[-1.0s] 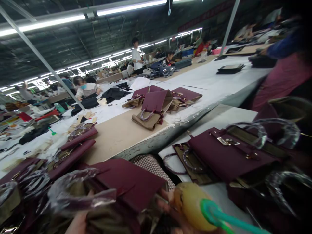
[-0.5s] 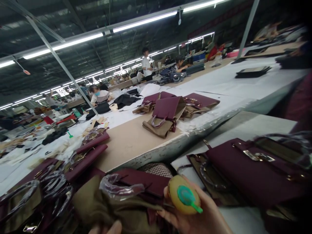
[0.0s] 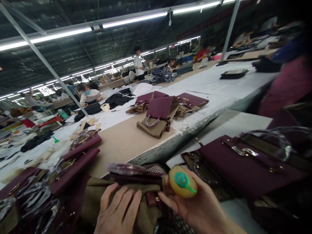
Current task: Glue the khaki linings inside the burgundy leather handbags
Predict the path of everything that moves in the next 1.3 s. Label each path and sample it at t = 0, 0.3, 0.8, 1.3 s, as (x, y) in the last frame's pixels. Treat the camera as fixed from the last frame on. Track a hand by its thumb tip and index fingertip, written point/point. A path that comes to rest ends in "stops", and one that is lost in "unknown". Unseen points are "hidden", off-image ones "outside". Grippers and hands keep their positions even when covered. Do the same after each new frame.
burgundy handbag with khaki lining: (129, 201) (136, 187) (138, 187) (137, 178)
yellow glue bottle with green nozzle: (182, 182) (179, 176) (183, 173) (186, 172)
right hand: (181, 169)/(173, 172) (180, 163)/(166, 169) (185, 161)/(169, 165) (184, 160)/(166, 166)

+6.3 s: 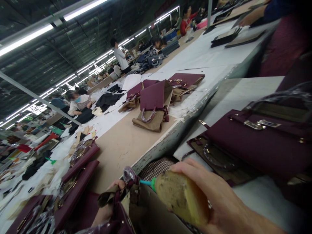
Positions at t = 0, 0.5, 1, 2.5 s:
burgundy handbag with khaki lining: hidden (153, 213) (159, 213) (163, 224)
yellow glue bottle with green nozzle: (179, 196) (195, 163) (187, 154) (211, 179)
right hand: (183, 197)/(171, 169) (188, 162)/(190, 148) (181, 158)/(182, 143) (203, 183)/(198, 168)

